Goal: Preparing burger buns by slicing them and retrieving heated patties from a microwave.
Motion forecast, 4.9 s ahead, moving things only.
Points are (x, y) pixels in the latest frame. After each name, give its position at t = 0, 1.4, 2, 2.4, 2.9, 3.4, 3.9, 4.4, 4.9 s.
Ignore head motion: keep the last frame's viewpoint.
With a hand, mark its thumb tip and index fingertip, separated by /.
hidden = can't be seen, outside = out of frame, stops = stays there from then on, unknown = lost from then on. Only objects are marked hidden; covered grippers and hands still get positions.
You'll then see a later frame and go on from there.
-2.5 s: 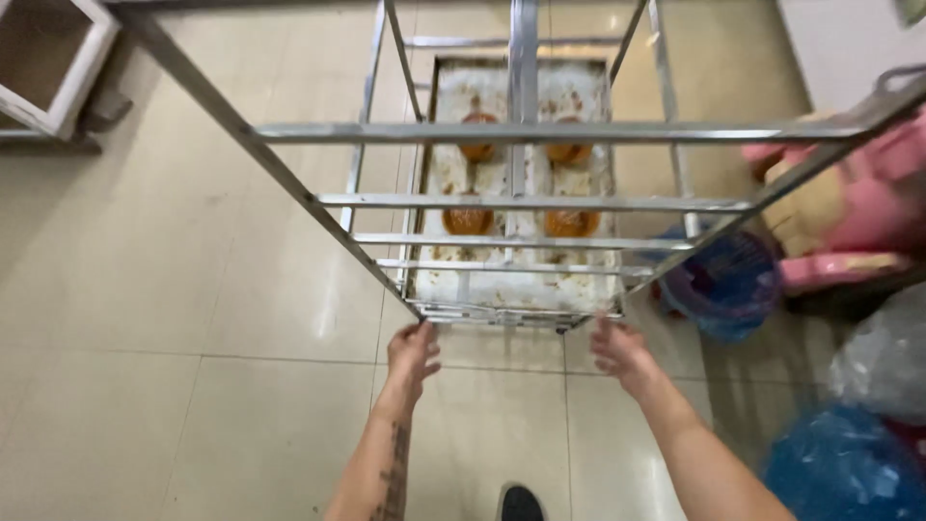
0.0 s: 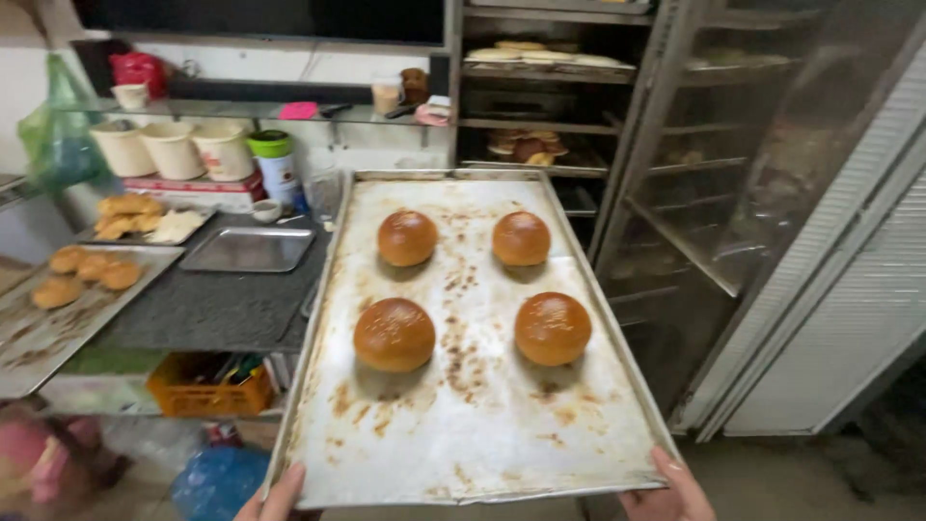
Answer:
large baking tray with four buns: (466, 326) (598, 127) (572, 102) (568, 91) (577, 94) (580, 96) (622, 90) hidden hidden
left hand: (295, 478)/(302, 466) (494, 147)/(489, 166) (484, 115)/(479, 132) (488, 87)/(481, 110) (506, 88)/(504, 116) (511, 88)/(517, 118) (573, 100)/(572, 124) (484, 218)/(466, 194) (334, 343)/(314, 338)
right hand: (661, 461)/(641, 429) (721, 167)/(714, 181) (656, 99)/(652, 118) (646, 76)/(620, 111) (649, 88)/(626, 123) (645, 96)/(626, 123) (660, 103)/(647, 120) (462, 186)/(438, 202) (433, 277)/(431, 287)

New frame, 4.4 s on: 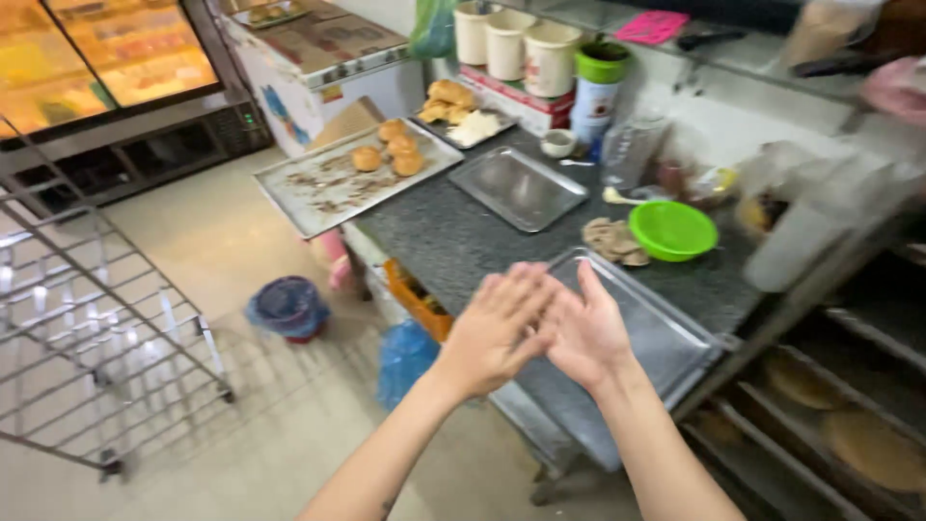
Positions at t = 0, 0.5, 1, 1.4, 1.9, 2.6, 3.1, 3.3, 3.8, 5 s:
long bread knife: (500, 268) (500, 268) (553, 303) (542, 244) (442, 156) (437, 158) (484, 165) (491, 172) (494, 163) (497, 155)
sesame burger bun: (366, 159) (366, 159) (366, 159) (366, 159) (366, 159) (470, 130) (507, 155) (500, 130) (491, 119) (484, 108)
left hand: (548, 340)/(553, 285) (336, 324)/(331, 304) (421, 306)/(430, 296) (499, 295)/(502, 289) (432, 245)/(436, 248) (428, 253)/(433, 257) (481, 269)/(481, 280) (487, 275)/(489, 284) (506, 266)/(510, 276) (525, 254)/(530, 268)
right hand: (587, 261)/(526, 262) (530, 322)/(530, 328) (547, 385)/(548, 409) (538, 343)/(530, 351) (491, 237)/(499, 231) (484, 225)/(499, 199) (539, 272)/(564, 251) (535, 247)/(567, 231) (538, 237)/(556, 220) (539, 223)/(551, 212)

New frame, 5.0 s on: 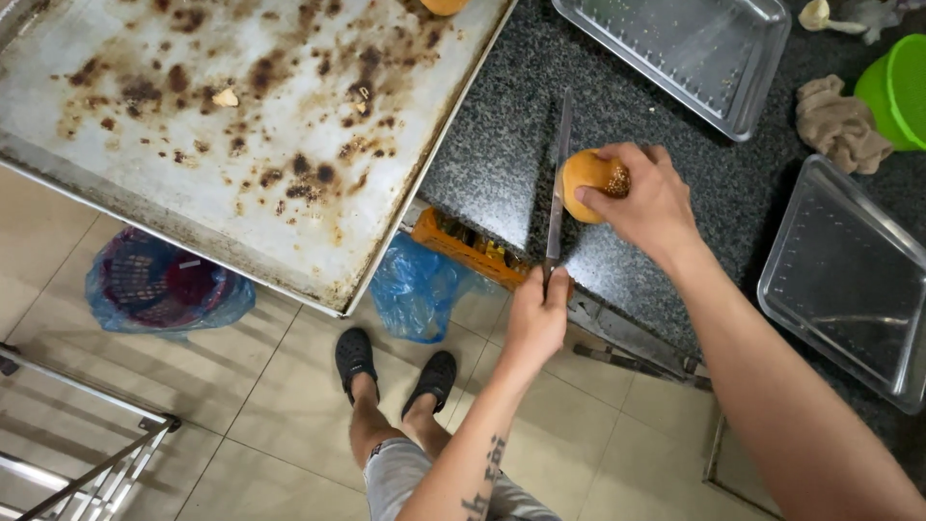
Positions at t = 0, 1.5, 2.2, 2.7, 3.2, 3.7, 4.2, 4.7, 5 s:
long bread knife: (557, 200) (574, 234) (583, 249) (594, 240) (417, 312) (341, 219) (373, 209) (395, 213) (414, 219)
sesame burger bun: (593, 185) (589, 181) (596, 177) (606, 176) (630, 197) (396, 194) (362, 219) stops
sesame burger bun: (446, 4) (446, 4) (446, 4) (446, 4) (446, 4) (446, 4) (547, 103) (523, 103) (551, 109)
left hand: (561, 273)/(569, 295) (590, 298)/(590, 318) (588, 327)/(599, 338) (591, 304)/(597, 320) (367, 415)/(385, 420) (328, 335)/(359, 331) (353, 319)/(377, 316) (370, 318)/(391, 321) (384, 328)/(406, 327)
right hand: (581, 198)/(599, 160) (581, 188)/(601, 156) (587, 193)/(610, 159) (594, 191)/(620, 155) (591, 230)/(627, 163) (413, 246)/(434, 173) (540, 128)/(587, 67) (549, 138)/(580, 61) (536, 138)/(570, 67)

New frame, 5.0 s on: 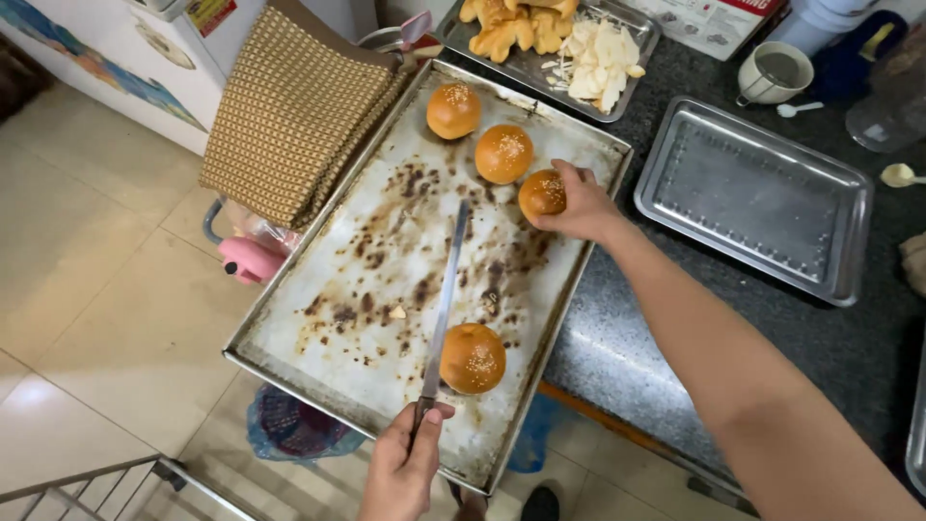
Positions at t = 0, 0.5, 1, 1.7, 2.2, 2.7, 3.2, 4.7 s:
long bread knife: (446, 313) (461, 311) (525, 297) (518, 233) (517, 209) (511, 202) (516, 205) (537, 236)
sesame burger bun: (546, 197) (588, 216) (614, 300) (556, 222) (539, 198) (529, 188) (529, 185) (522, 174)
left hand: (435, 419)/(453, 415) (448, 411)/(466, 411) (499, 378)/(511, 390) (519, 304)/(536, 310) (523, 278)/(538, 287) (519, 271)/(535, 278) (529, 270)/(547, 284) (559, 284)/(570, 301)
right hand: (538, 223)/(555, 161) (573, 244)/(605, 187) (620, 318)/(657, 320) (553, 238)/(569, 196) (542, 214)/(546, 175) (531, 203)/(539, 167) (533, 202)/(541, 170) (529, 192)/(536, 160)

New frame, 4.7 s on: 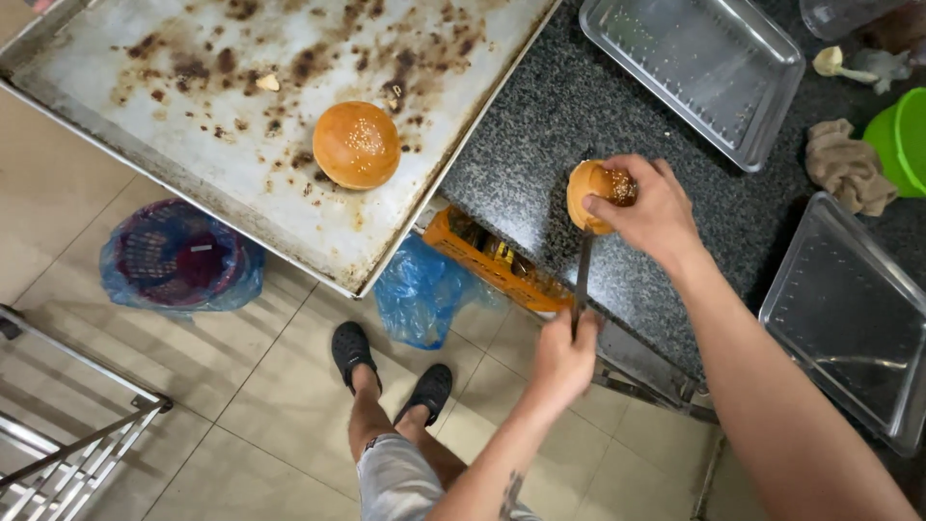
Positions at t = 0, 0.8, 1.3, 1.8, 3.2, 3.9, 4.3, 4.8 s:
long bread knife: (584, 258) (596, 259) (597, 266) (403, 325) (334, 147) (479, 185) (479, 238) (531, 181)
sesame burger bun: (600, 195) (606, 196) (606, 207) (626, 230) outside stops
sesame burger bun: (534, 101) (534, 101) (534, 101) (534, 101) (506, 69) (679, 273) (616, 229) (587, 169)
left hand: (596, 319)/(601, 338) (602, 335)/(598, 351) (595, 335)/(594, 354) (368, 405)/(388, 410) (319, 258)/(337, 256) (430, 289)/(442, 288) (447, 322)/(463, 331) (508, 261)/(524, 273)
right hand: (588, 206)/(607, 169) (591, 205)/(613, 169) (594, 211)/(617, 178) (604, 247)/(645, 183) (482, 89)/(523, 35) (659, 258)/(717, 259) (648, 251)/(684, 246) (574, 176)/(604, 138)

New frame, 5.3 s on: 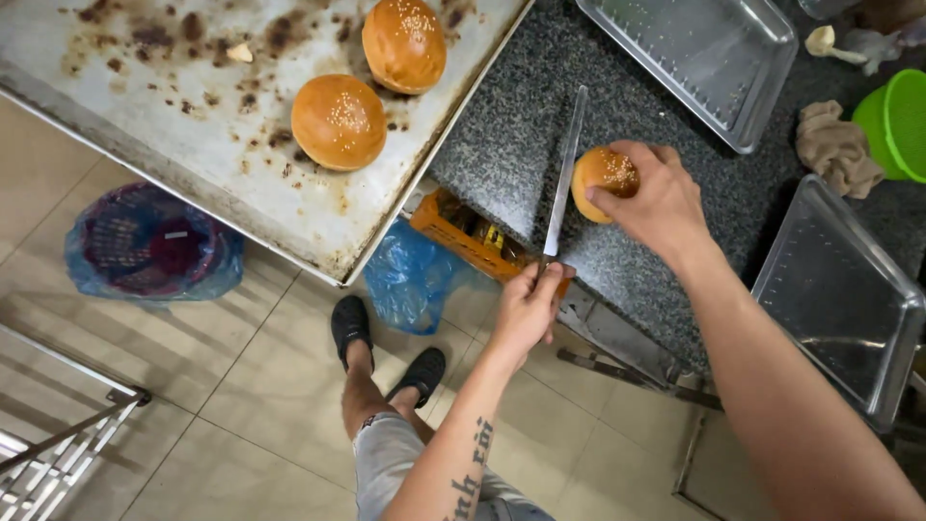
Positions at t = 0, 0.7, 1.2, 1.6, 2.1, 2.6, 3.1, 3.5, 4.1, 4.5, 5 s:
long bread knife: (563, 184) (567, 201) (569, 209) (578, 234) (589, 234) (596, 253) (597, 269) (600, 272) (598, 293) (417, 329) (327, 204)
sesame burger bun: (606, 184) (607, 176) (605, 175) (608, 178) (610, 185) (612, 190) (613, 194) (616, 201) (625, 213) (633, 238) (508, 120)
left hand: (553, 270)/(569, 275) (564, 287)/(578, 305) (573, 291)/(584, 312) (587, 301)/(591, 326) (596, 294)/(602, 311) (598, 318)/(602, 338) (598, 345)/(595, 365) (590, 341)/(593, 356) (576, 357)/(570, 380) (372, 410)/(386, 410) (319, 326)/(350, 319)
right hand: (591, 197)/(613, 150) (592, 189)/(611, 144) (588, 189)/(609, 149) (596, 188)/(616, 149) (598, 191)/(620, 157) (603, 194)/(626, 163) (604, 199)/(627, 168) (609, 205)/(637, 174) (619, 214)/(651, 187) (613, 261)/(660, 206) (488, 154)/(540, 69)

